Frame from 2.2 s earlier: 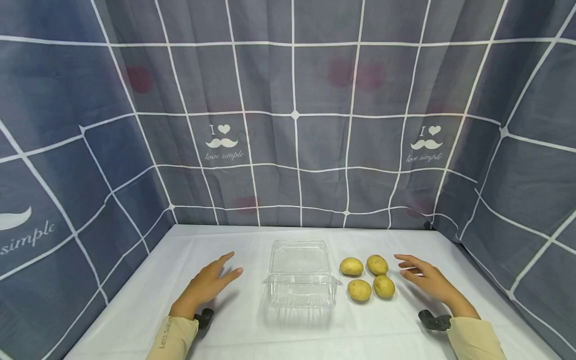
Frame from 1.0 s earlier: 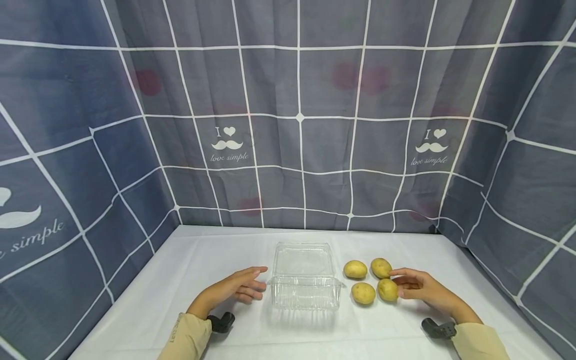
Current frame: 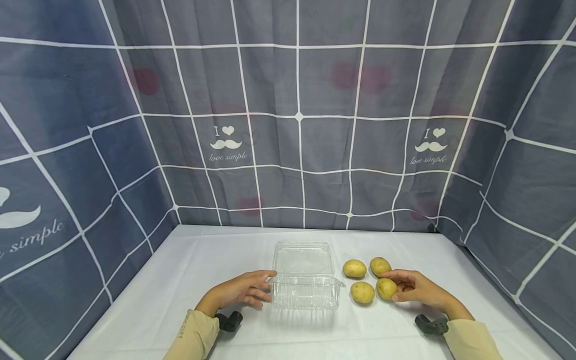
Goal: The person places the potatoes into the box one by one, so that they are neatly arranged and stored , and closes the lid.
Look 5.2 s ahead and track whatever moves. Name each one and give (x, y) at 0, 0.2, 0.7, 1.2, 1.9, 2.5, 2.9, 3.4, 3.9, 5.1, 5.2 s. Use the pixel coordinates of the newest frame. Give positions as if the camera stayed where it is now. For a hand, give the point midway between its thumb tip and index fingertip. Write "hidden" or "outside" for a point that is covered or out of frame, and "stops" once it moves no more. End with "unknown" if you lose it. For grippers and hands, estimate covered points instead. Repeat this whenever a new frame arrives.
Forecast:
clear plastic clamshell box: (304, 277) (304, 277) (305, 280) (305, 282) (306, 280) (306, 278) (305, 275) (306, 273) (306, 269) (307, 264) (307, 264)
round yellow potato: (387, 289) (387, 289) (388, 289) (390, 287) (389, 279) (381, 275) (376, 273) (371, 270) (364, 268) (347, 269) (346, 269)
left hand: (269, 278) (269, 279) (271, 284) (271, 287) (271, 289) (271, 290) (273, 288) (274, 288) (275, 285) stops
right hand: (388, 290) (388, 291) (390, 290) (391, 288) (389, 281) (381, 275) (376, 274) (370, 271) (364, 269) (346, 271) (345, 271)

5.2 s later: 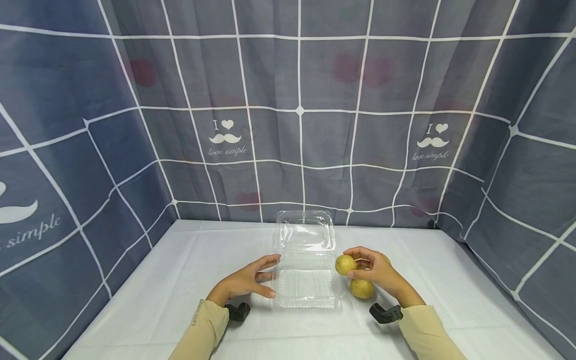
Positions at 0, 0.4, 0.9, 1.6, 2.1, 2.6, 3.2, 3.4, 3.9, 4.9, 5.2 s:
round yellow potato: (346, 265) (342, 265) (336, 266) (326, 267) (319, 267) (313, 268) (303, 271) (301, 272) (296, 279) (292, 289) (292, 289)
right hand: (345, 267) (342, 267) (335, 268) (325, 269) (318, 270) (311, 270) (302, 273) (300, 275) (293, 282) (290, 292) (292, 292)

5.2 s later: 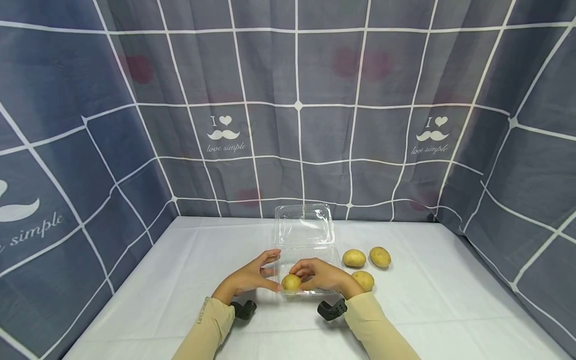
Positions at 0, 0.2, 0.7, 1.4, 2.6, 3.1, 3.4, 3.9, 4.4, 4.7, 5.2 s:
right hand: (292, 287) (291, 286) (290, 285) (291, 275) (310, 259) (319, 258) (327, 259) (342, 259) (351, 261) (354, 263) (358, 269)

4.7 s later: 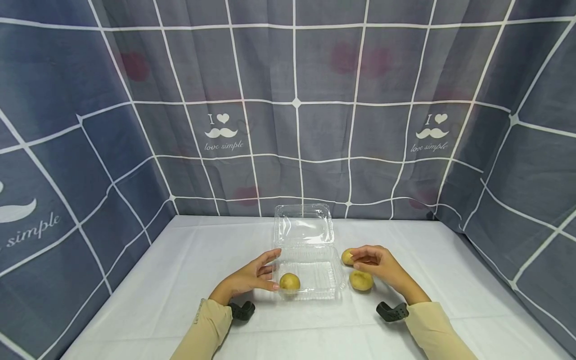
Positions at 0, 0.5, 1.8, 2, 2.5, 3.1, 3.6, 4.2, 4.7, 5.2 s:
oval yellow potato: (361, 280) (361, 280) (360, 280) (360, 280) (361, 280) (361, 278) (360, 276) (360, 272) (360, 266) (357, 264)
right hand: (353, 262) (357, 267) (360, 281) (361, 282) (361, 282) (361, 280) (360, 278) (360, 274) (359, 268) (355, 265)

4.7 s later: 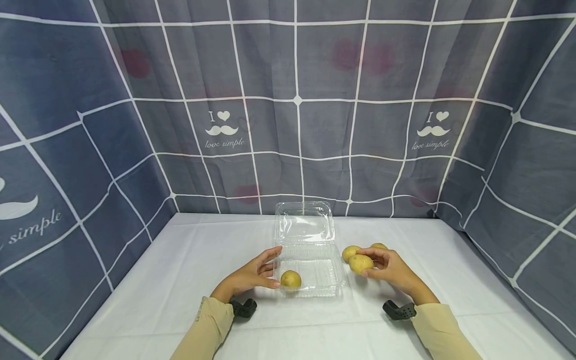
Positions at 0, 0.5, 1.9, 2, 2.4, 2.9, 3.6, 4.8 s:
oval yellow potato: (361, 264) (358, 261) (337, 259) (335, 258) (329, 257) (319, 257) (310, 255) (301, 256)
right hand: (360, 265) (356, 263) (335, 261) (334, 260) (326, 259) (316, 259) (307, 256) (298, 257)

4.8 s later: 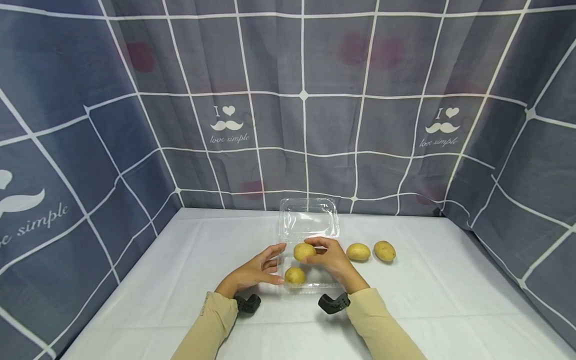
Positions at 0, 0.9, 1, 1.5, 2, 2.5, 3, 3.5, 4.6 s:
oval yellow potato: (305, 253) (300, 257) (300, 258) (294, 259) stops
right hand: (303, 254) (297, 260) (297, 260) (296, 260) (295, 262) (296, 260) (301, 254) (310, 248) (330, 250)

